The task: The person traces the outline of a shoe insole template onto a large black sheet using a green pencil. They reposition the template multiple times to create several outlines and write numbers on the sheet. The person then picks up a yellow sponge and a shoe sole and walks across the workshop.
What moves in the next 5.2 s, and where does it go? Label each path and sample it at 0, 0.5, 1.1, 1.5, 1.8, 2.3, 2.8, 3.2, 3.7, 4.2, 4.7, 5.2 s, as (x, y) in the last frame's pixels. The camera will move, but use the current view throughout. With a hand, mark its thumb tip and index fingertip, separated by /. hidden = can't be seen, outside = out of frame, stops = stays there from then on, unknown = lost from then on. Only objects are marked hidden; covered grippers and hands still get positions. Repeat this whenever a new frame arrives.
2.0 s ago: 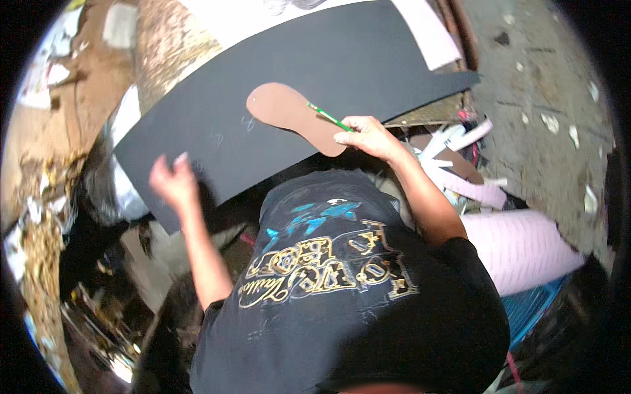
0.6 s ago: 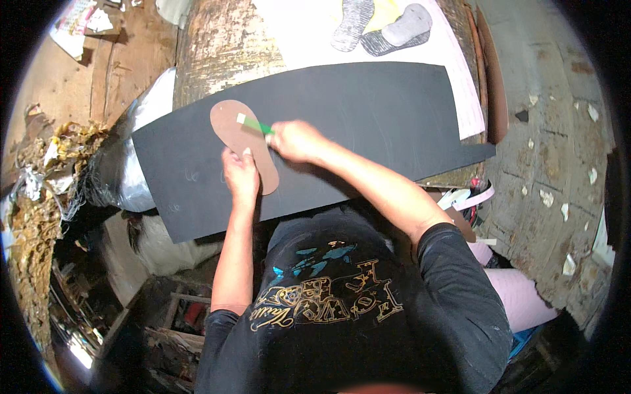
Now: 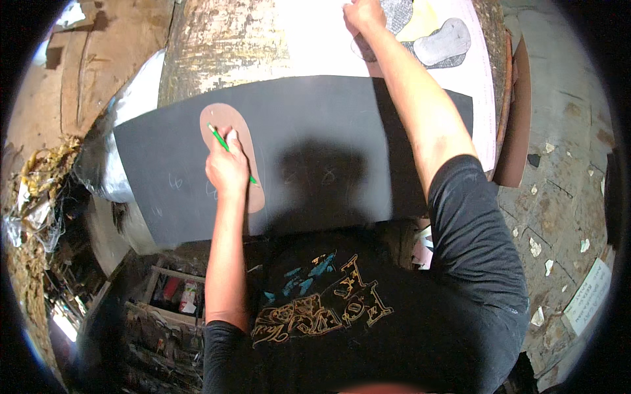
brown insole template: (237, 153) (240, 153) (238, 152) (241, 150) (240, 148) (223, 138) (217, 136) (217, 133) (223, 135) (228, 133) (234, 144) (233, 145)
green pencil: (230, 151) (226, 123) (226, 119) (228, 111) (228, 107) (230, 143) (220, 143) (220, 143) (228, 140) (238, 136) (254, 218) (222, 167)
small white chalk: hidden (364, 45) (369, 108) (369, 156) (371, 165) (396, 173) (433, 159) (436, 175) (361, 204) (376, 176) (403, 202) (366, 199)
left hand: (232, 134)/(227, 130) (236, 123)/(226, 122) (235, 121)/(224, 123) (238, 116)/(226, 115) (237, 114)/(224, 110) (237, 145)/(228, 133) (226, 144)/(217, 134) (225, 144)/(216, 136) (233, 143)/(225, 134) (245, 140)/(236, 131) (264, 219)/(257, 222) (252, 171)/(220, 169)
right hand: outside/(353, 4) (367, 39)/(369, 37) (344, 34)/(349, 32) (372, 157)/(376, 153) (373, 168)/(375, 166) (402, 171)/(403, 169) (435, 161)/(436, 158) (438, 176)/(434, 173) (367, 211)/(372, 205) (380, 182)/(383, 173) (407, 205)/(398, 206) (367, 196)/(365, 192)

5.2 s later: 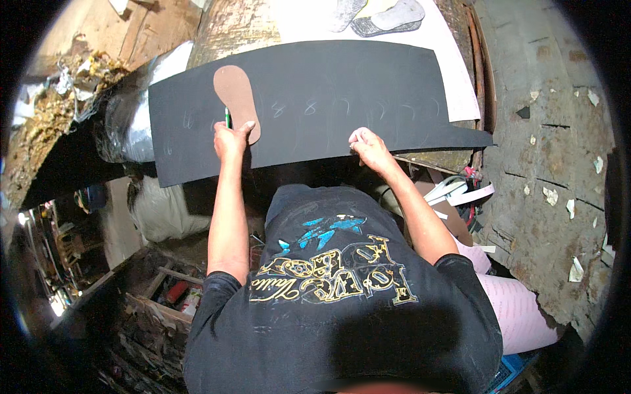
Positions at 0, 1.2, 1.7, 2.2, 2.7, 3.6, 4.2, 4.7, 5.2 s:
brown insole template: (238, 101) (392, 32) (392, 51) (391, 76) (417, 132) hidden hidden hidden hidden
green pencil: (228, 120) (331, 16) (384, 16) (364, 46) (313, 50) outside (190, 303) (210, 319) hidden
grey speckled insole: (343, 12) outside (401, 17) (407, 28) (440, 105) (424, 122) (281, 203) (176, 297) (145, 321)
stack of grey insoles: (389, 19) (389, 19) outside (387, 13) (419, 73) (400, 96) (233, 256) (165, 318) (143, 328)
yellow sheets with binder clip: (380, 5) (380, 5) (380, 5) (380, 5) (380, 5) outside (198, 287) (220, 308) (196, 313)
left hand: (252, 123)/(226, 125) (344, 22)/(340, 22) (385, 30)/(371, 24) (380, 53)/(380, 57) (330, 53)/(322, 61) outside (188, 297)/(186, 299) (209, 318)/(212, 319) (187, 323)/(189, 326)
right hand: (353, 140)/(351, 140) (403, 44)/(399, 48) (404, 38)/(401, 42) (409, 59)/(405, 53) (430, 140)/(432, 131) (419, 168)/(424, 159) (326, 189)/(317, 173) (201, 267)/(199, 261) (159, 293)/(157, 284)

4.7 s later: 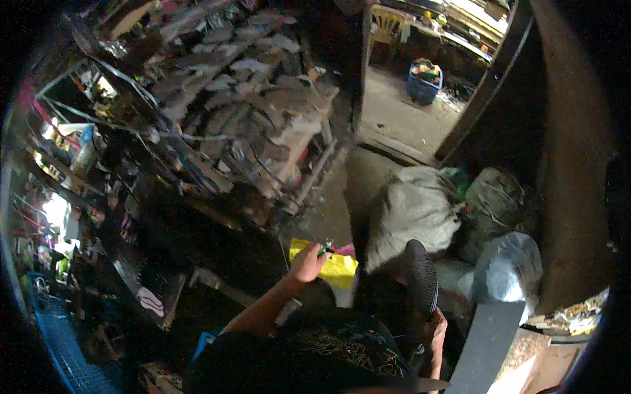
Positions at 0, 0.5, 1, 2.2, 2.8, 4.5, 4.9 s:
green pencil: (323, 250) hidden hidden hidden (415, 41) (507, 37) hidden
grey speckled insole: (422, 291) (388, 198) (399, 140) (433, 66) (458, 66) (502, 74) (500, 73)
stack of grey insoles: (416, 271) (379, 186) (391, 133) (429, 66) (455, 68) (502, 79) (500, 79)
yellow sheets with binder clip: (328, 264) (319, 208) (349, 143) (399, 61) (423, 46) (506, 38) (516, 39)
left hand: (330, 254)/(320, 250) (315, 198)/(306, 194) (342, 135)/(338, 132) (394, 57)/(392, 55) (419, 42)/(417, 41) (507, 37)/(507, 37) (517, 36)/(517, 35)
right hand: (423, 314)/(425, 310) (395, 216)/(403, 217) (419, 154)/(413, 152) (433, 71)/(436, 76) (457, 71)/(460, 76) (499, 78)/(502, 82) (496, 77)/(499, 81)

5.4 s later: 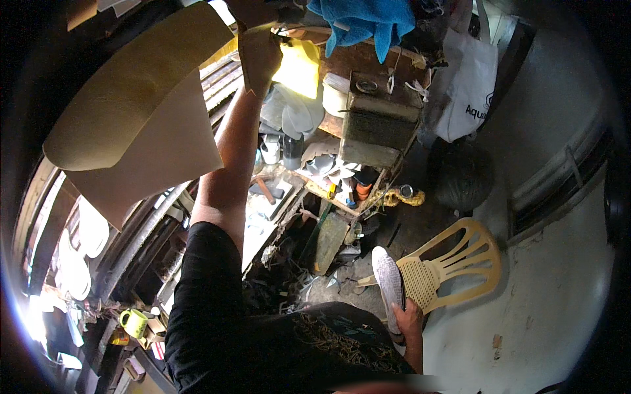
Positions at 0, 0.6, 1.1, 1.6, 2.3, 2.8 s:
green pencil: hidden hidden (265, 288) (237, 299) (230, 306) (205, 325)
grey speckled insole: (391, 292) (382, 278) (304, 245) (238, 240) stops
stack of grey insoles: (385, 283) (373, 271) (302, 252) (244, 249) stops
yellow sheets with binder clip: (294, 66) (308, 73) (319, 78) (319, 78) hidden hidden
left hand: (276, 38)/(273, 36) (272, 138)/(273, 137) (257, 271)/(265, 271) (219, 304)/(217, 304) (220, 282)/(222, 284) (208, 321)/(203, 323)
right hand: (392, 306)/(404, 307) (387, 291)/(394, 287) (311, 244)/(307, 244) (290, 264)/(293, 268) (311, 265)/(305, 264) (366, 288)/(368, 288)

